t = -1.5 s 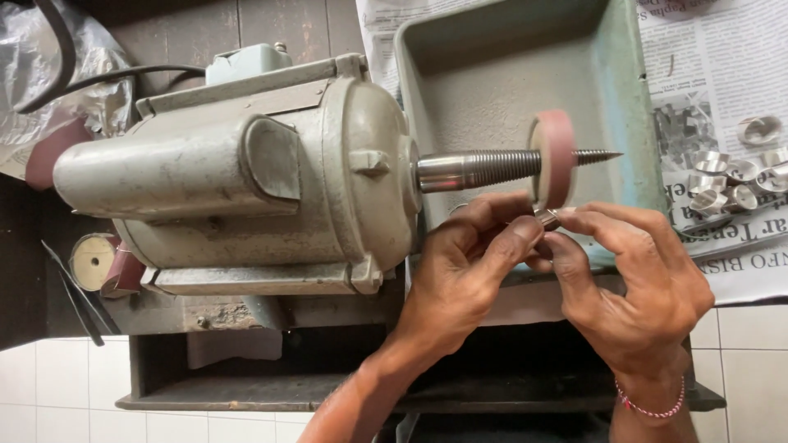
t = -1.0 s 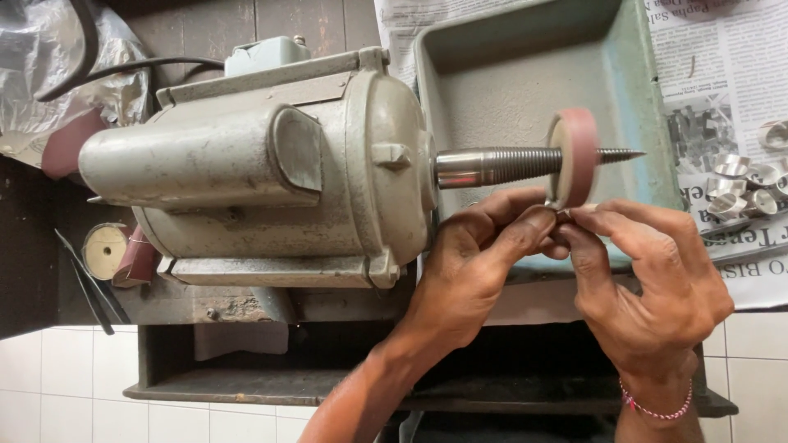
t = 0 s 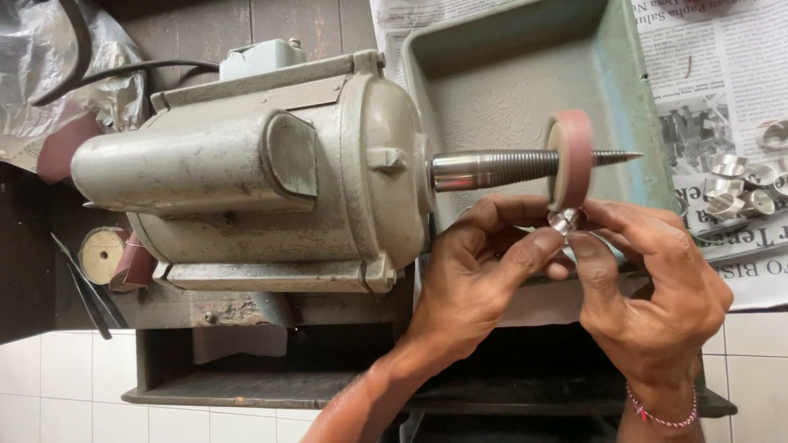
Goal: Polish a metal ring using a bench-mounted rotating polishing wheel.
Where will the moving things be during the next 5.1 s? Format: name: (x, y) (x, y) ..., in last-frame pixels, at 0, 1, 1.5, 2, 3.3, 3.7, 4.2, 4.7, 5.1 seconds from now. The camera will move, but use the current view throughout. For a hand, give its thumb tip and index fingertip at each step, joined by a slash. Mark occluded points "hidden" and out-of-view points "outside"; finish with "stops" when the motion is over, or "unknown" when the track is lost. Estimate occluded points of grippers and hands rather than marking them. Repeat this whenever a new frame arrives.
left hand: (554, 234)/(557, 208) (553, 237)/(558, 211) (551, 223)/(570, 200) (550, 213)/(573, 197) (562, 245)/(577, 214) (561, 230)/(574, 212) (559, 220)/(578, 204) (556, 217)/(571, 193) (561, 231)/(566, 206)
right hand: (579, 225)/(598, 212) (578, 229)/(587, 217) (589, 217)/(597, 214) (579, 209)/(597, 212) (590, 224)/(594, 224) (590, 216)/(593, 218) (585, 205)/(594, 212) (580, 202)/(589, 212) (581, 215)/(598, 216)

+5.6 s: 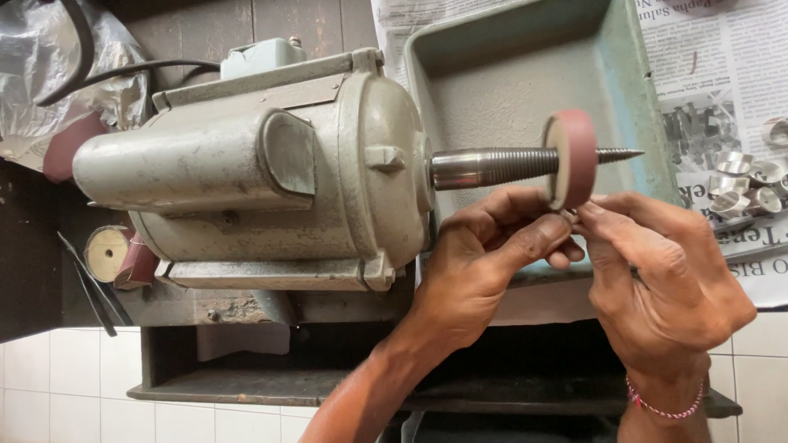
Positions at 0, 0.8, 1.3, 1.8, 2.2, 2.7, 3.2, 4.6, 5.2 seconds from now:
wide silver ring: (570, 217) (566, 211) (585, 237) (579, 237) (567, 226) (568, 220) stops
left hand: (560, 224)/(570, 209) (556, 213)/(572, 194) (578, 268)/(595, 223) (571, 262)/(583, 218) (558, 235)/(565, 215) (554, 222)/(569, 210) (552, 222)/(555, 201) (552, 222)/(569, 204) (548, 222)/(568, 201)
right hand: (589, 204)/(593, 209) (589, 194)/(589, 208) (616, 246)/(606, 256) (611, 253)/(606, 250) (589, 222)/(596, 221) (583, 212)/(592, 217) (576, 213)/(587, 221) (587, 217)/(590, 211) (581, 214)/(588, 216)

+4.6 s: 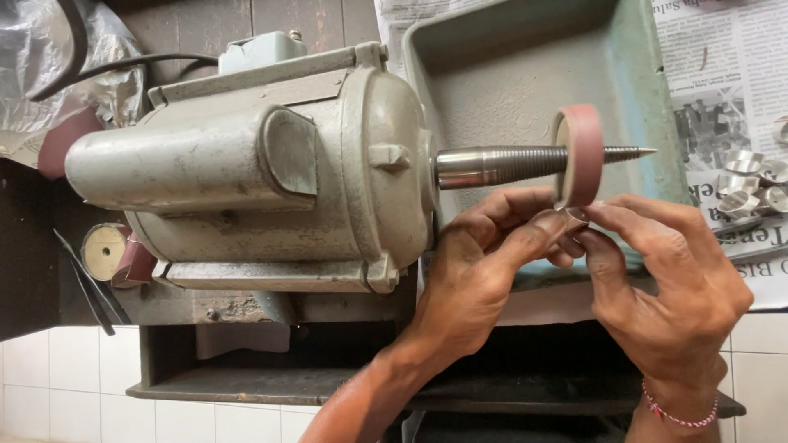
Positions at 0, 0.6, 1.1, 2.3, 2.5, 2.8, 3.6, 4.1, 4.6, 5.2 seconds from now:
wide silver ring: (576, 217) (573, 215) (575, 213) (574, 218) (580, 219) (576, 216) (585, 229) (590, 244) (729, 192) outside
left hand: (561, 218)/(578, 199) (557, 218)/(577, 197) (561, 215)/(581, 190) (558, 220)/(581, 204) (559, 221)/(583, 205) (557, 215)/(584, 204) (571, 247)/(580, 219) (601, 270)/(594, 226) (604, 274)/(610, 241) (626, 288)/(682, 272)
right hand: (595, 213)/(598, 206) (589, 210)/(597, 212) (588, 205)/(606, 208) (578, 215)/(605, 213) (582, 211)/(613, 213) (581, 208)/(610, 211) (607, 237)/(613, 234) (594, 252)/(606, 247) (717, 211)/(736, 195) outside

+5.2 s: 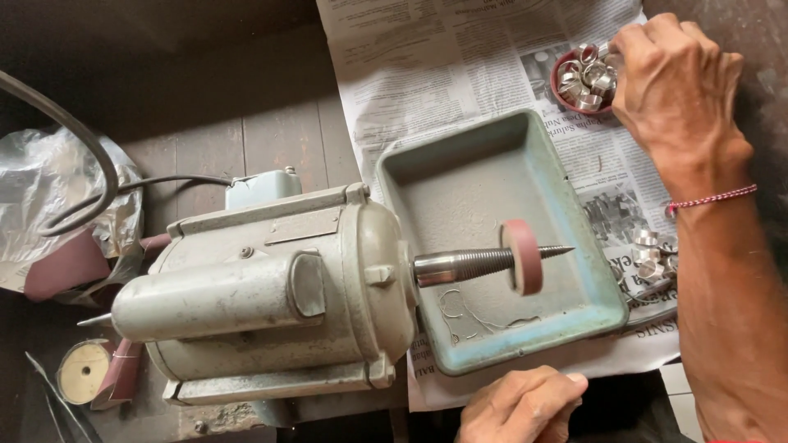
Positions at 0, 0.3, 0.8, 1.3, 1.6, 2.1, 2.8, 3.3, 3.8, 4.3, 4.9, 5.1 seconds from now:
wide silver ring: hidden hidden hidden (658, 295) (670, 308) (768, 350) (619, 386) (602, 373) (592, 363) (585, 362) (552, 328) (549, 324)
left hand: (551, 388)/(581, 377) (588, 398)/(586, 368) (584, 382)/(601, 385) (611, 426)/(623, 415) (596, 428)/(612, 415) (611, 408)/(629, 401) (606, 395)/(614, 374) (612, 396)/(603, 360) (599, 392)/(584, 350) (597, 389)/(583, 351) (562, 349)/(553, 322) (558, 343)/(552, 316)
right hand: (631, 49)/(629, 48) (628, 44)/(603, 35) (681, 170)/(657, 159) (671, 297)/(655, 288) (675, 310)/(680, 296) (770, 345)/outside (624, 390)/(631, 378) (604, 373)/(621, 371) (605, 363)/(609, 364) (598, 364)/(603, 364) (576, 336)/(569, 329) (574, 328)/(567, 325)

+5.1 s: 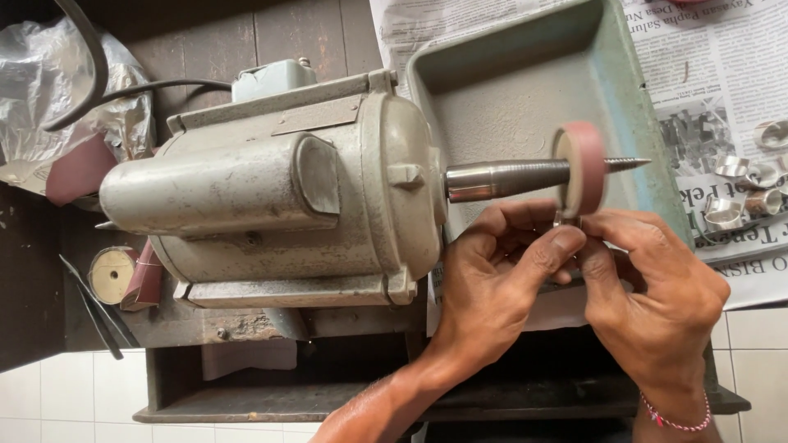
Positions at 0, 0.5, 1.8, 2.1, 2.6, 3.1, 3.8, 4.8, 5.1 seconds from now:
wide silver ring: (566, 221) (565, 220) (562, 219) (564, 227) (561, 229) (567, 223) (569, 240) (565, 237) (561, 226)
left hand: (574, 234)/(571, 211) (571, 227)/(572, 212) (566, 229)/(564, 212) (568, 246)/(560, 218) (565, 251)/(556, 220) (570, 234)/(568, 220) (567, 260)/(562, 228) (565, 259)/(557, 224) (564, 248)/(553, 215)
right hand: (594, 230)/(587, 226) (588, 222)/(581, 225) (592, 225)/(579, 224) (588, 234)/(583, 232) (583, 234)/(576, 235) (593, 227)/(587, 226) (588, 249)/(581, 244) (584, 242)/(580, 238) (587, 232)/(581, 230)

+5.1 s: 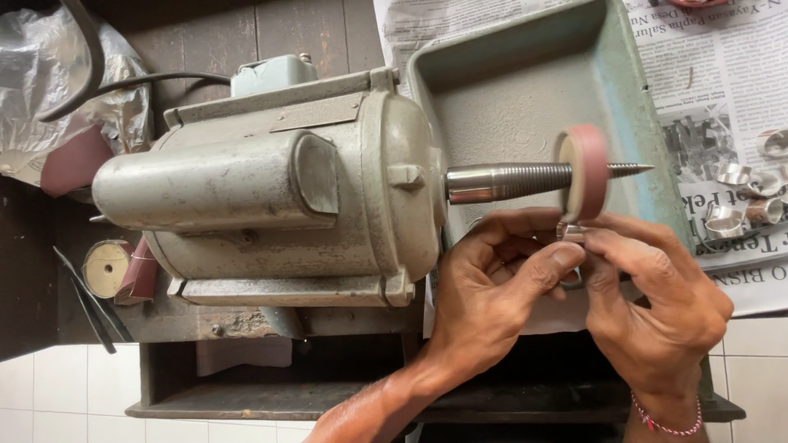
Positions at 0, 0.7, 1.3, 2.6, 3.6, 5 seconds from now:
left hand: (573, 254)/(562, 220) (579, 240)/(571, 220) (573, 237)/(573, 219) (576, 242)/(574, 222) (569, 256)/(550, 226) (567, 232)/(565, 224)

